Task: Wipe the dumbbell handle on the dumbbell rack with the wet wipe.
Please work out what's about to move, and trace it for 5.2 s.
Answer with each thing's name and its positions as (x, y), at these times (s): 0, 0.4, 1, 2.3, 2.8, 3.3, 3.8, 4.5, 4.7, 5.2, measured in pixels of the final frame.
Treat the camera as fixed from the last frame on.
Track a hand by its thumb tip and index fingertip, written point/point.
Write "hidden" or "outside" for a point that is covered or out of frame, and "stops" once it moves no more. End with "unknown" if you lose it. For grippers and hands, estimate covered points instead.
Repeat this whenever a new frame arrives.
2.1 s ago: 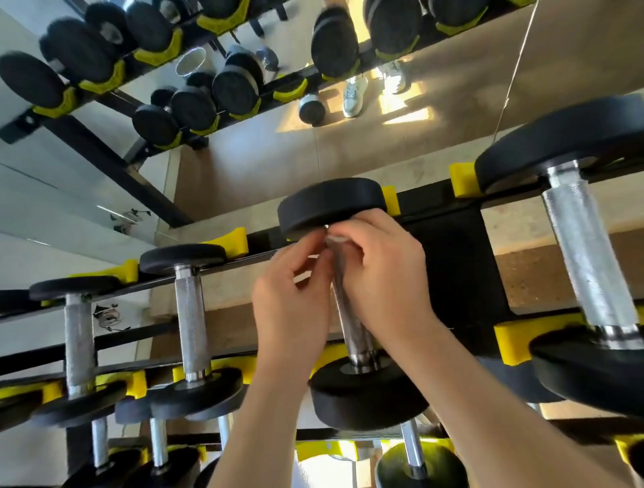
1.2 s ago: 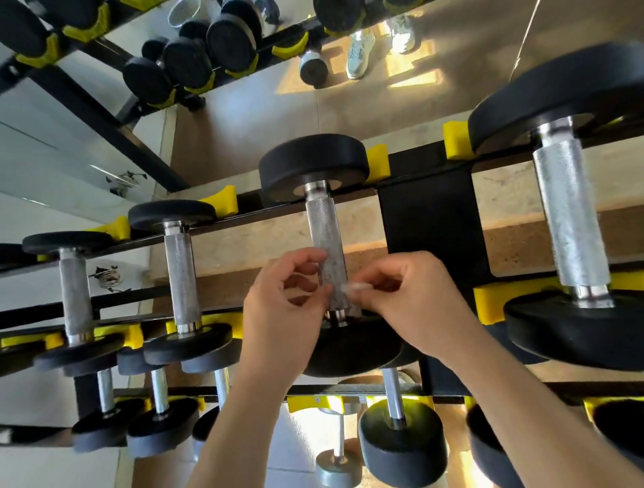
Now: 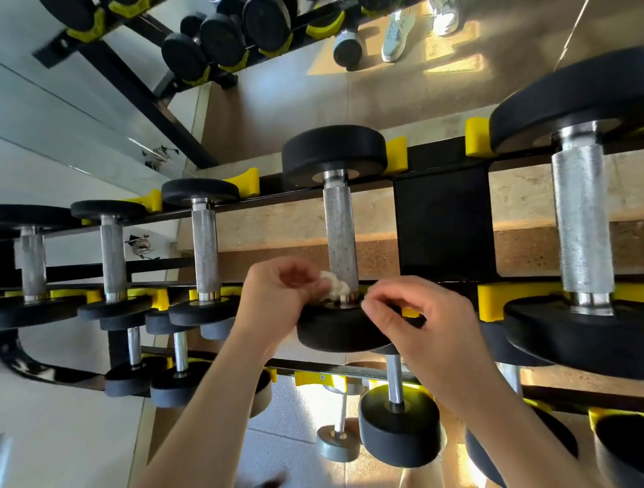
small white wet wipe: (334, 287) (326, 270) (340, 256) (343, 208) (352, 223) hidden hidden (359, 228) (348, 251) (345, 218)
left hand: (331, 289)/(326, 280) (337, 272)/(322, 272) (347, 261)/(336, 259) (338, 200)/(344, 193) (352, 216)/(354, 216) (353, 227)/(354, 228) (360, 252)/(363, 251) (356, 218)/(359, 214) (343, 248)/(348, 242) (356, 260)/(363, 262)
right hand: (366, 298)/(358, 299) (337, 330)/(346, 310) (349, 313)/(348, 311) (321, 316)/(338, 252) (355, 355)/(355, 318) (338, 367)/(338, 311) (379, 349)/(354, 319) (346, 344)/(340, 310) (314, 365)/(322, 313) (374, 280)/(365, 275)

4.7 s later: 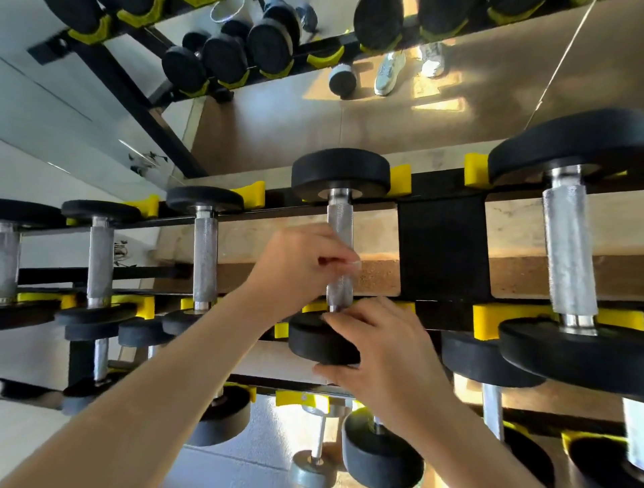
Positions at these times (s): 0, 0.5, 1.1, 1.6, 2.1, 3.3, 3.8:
small white wet wipe: (355, 266) (354, 235) (352, 197) (351, 285) (326, 287) (344, 232) (325, 305)
left hand: (350, 263)/(356, 257) (361, 275)/(368, 277) (339, 201)/(350, 192) (344, 281)/(350, 279) (302, 300)/(320, 283) (302, 312)/(325, 289) (301, 330)/(319, 314)
right hand: (317, 378)/(327, 326) (385, 294)/(378, 289) (365, 201)/(357, 195) (353, 277)/(350, 276) (334, 288)/(331, 290) (355, 227)/(353, 232) (327, 303)/(328, 304)

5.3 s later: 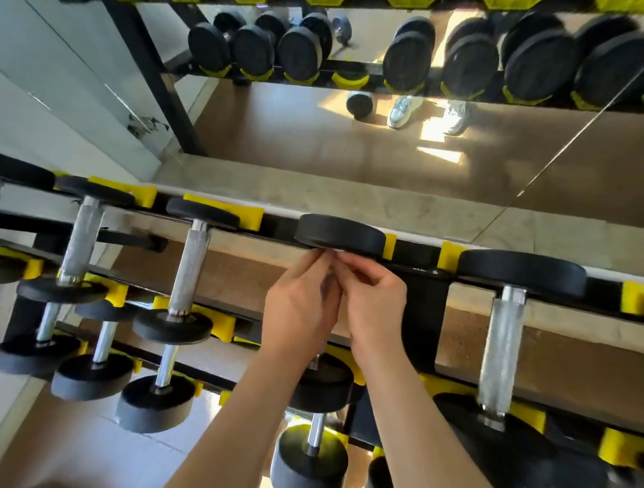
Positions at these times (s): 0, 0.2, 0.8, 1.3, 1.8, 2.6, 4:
small white wet wipe: hidden (332, 255) (342, 262) (338, 289) (334, 316) (317, 411) hidden
left hand: (333, 273)/(336, 253) (336, 253)/(332, 269) (334, 267)/(325, 281) (328, 344)/(315, 337) (307, 360)/(311, 332) (290, 460)/(280, 381) unknown
right hand: (336, 263)/(336, 249) (350, 275)/(343, 253) (353, 303)/(350, 267) (346, 373)/(324, 351) (321, 324)/(325, 314) (312, 419)/(317, 389) unknown

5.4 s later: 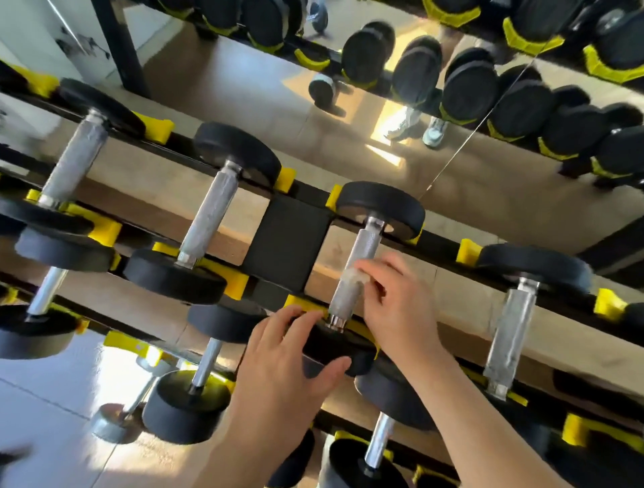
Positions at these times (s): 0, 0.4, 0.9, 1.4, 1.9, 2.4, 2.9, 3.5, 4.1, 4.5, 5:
small white wet wipe: (355, 275) (337, 287) (345, 276) (335, 305) (332, 299) (359, 234) (351, 279) (375, 223) (371, 257) (361, 275) (369, 295)
left hand: (351, 361)/(326, 307) (350, 363)/(313, 293) (354, 364)/(315, 304) (349, 336)/(334, 312) (350, 346)/(310, 296) (352, 337)/(360, 334) (346, 277)/(364, 249) (372, 236)/(377, 217) (376, 253)/(371, 251) (357, 277)/(361, 278) (364, 281)/(368, 286)
right hand: (359, 281)/(355, 261) (338, 299)/(333, 285) (350, 276)/(346, 277) (338, 299)/(333, 301) (339, 297)/(333, 295) (372, 233)/(365, 233) (355, 275)/(348, 272) (377, 229)/(379, 224) (378, 263)/(371, 247) (367, 277)/(361, 264) (366, 297)/(366, 283)

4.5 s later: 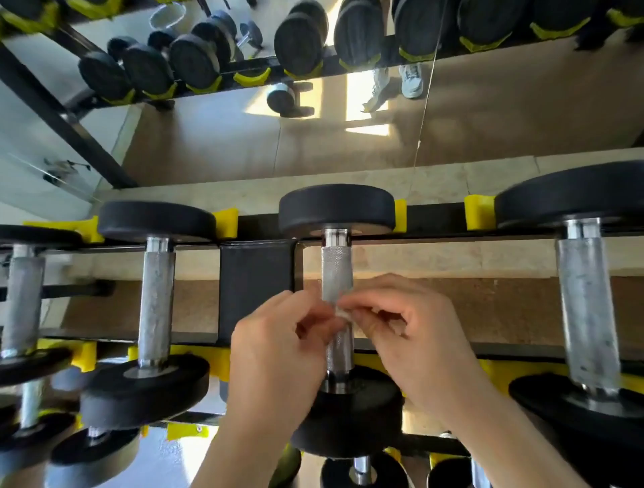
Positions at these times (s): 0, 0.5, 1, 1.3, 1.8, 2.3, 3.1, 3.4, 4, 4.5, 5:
small white wet wipe: (339, 310) (358, 333) (359, 344) (337, 313) (352, 308) (345, 281) (353, 277) (335, 286) (344, 289) (340, 314) (339, 318)
black dumbbell with chrome handle: (338, 307) (338, 307) (338, 307) (338, 307) (338, 307) (338, 307) (336, 310) (323, 308) (332, 307) stops
left hand: (338, 312)/(339, 315) (345, 317)/(354, 319) (341, 327)/(355, 330) (325, 318)/(339, 299) (342, 317)/(359, 301) (346, 354)/(356, 316) (357, 322)/(355, 303) (337, 324)/(344, 304) (334, 329)/(335, 278) (332, 340)/(325, 280) (398, 483)/(379, 395)
right hand: (349, 308)/(332, 296) (355, 337)/(344, 321) (346, 351)/(351, 341) (338, 325)/(340, 314) (345, 315)/(339, 290) (347, 277)/(342, 271) (355, 278)/(350, 261) (339, 288)/(338, 275) (343, 295)/(341, 291) (337, 313)/(334, 316) (328, 313)/(340, 321)

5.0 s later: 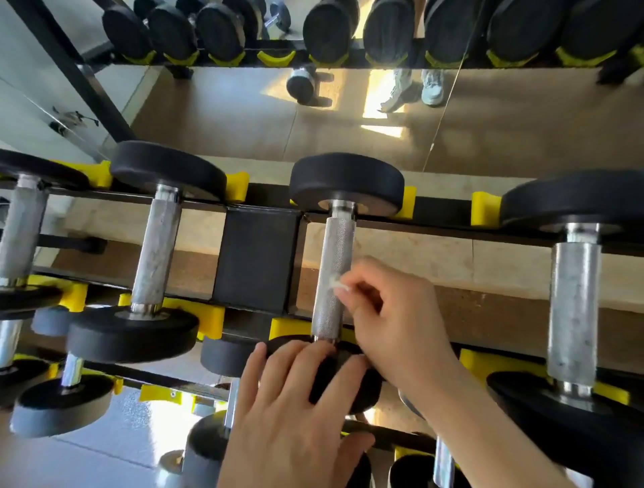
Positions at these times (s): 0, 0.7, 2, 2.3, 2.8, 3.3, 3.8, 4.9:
small white wet wipe: (338, 285) (306, 309) (334, 251) (328, 250) (316, 287) (320, 267) (328, 236) (333, 210)
black dumbbell with chrome handle: (333, 277) (316, 275) (335, 277) stops
left hand: (373, 444)/(366, 362) (321, 428)/(322, 356) (335, 285)/(327, 253) (326, 268)/(326, 258) (300, 331)/(310, 303) (301, 369)/(321, 346) (305, 319)/(324, 303) (337, 213)/(337, 205)
right hand: (329, 279)/(338, 289) (312, 302)/(311, 305) (338, 242)/(339, 229) (335, 255)/(332, 234) (329, 289)/(321, 287) (338, 261)/(326, 264) (345, 246)/(333, 228) (388, 269)/(381, 235)

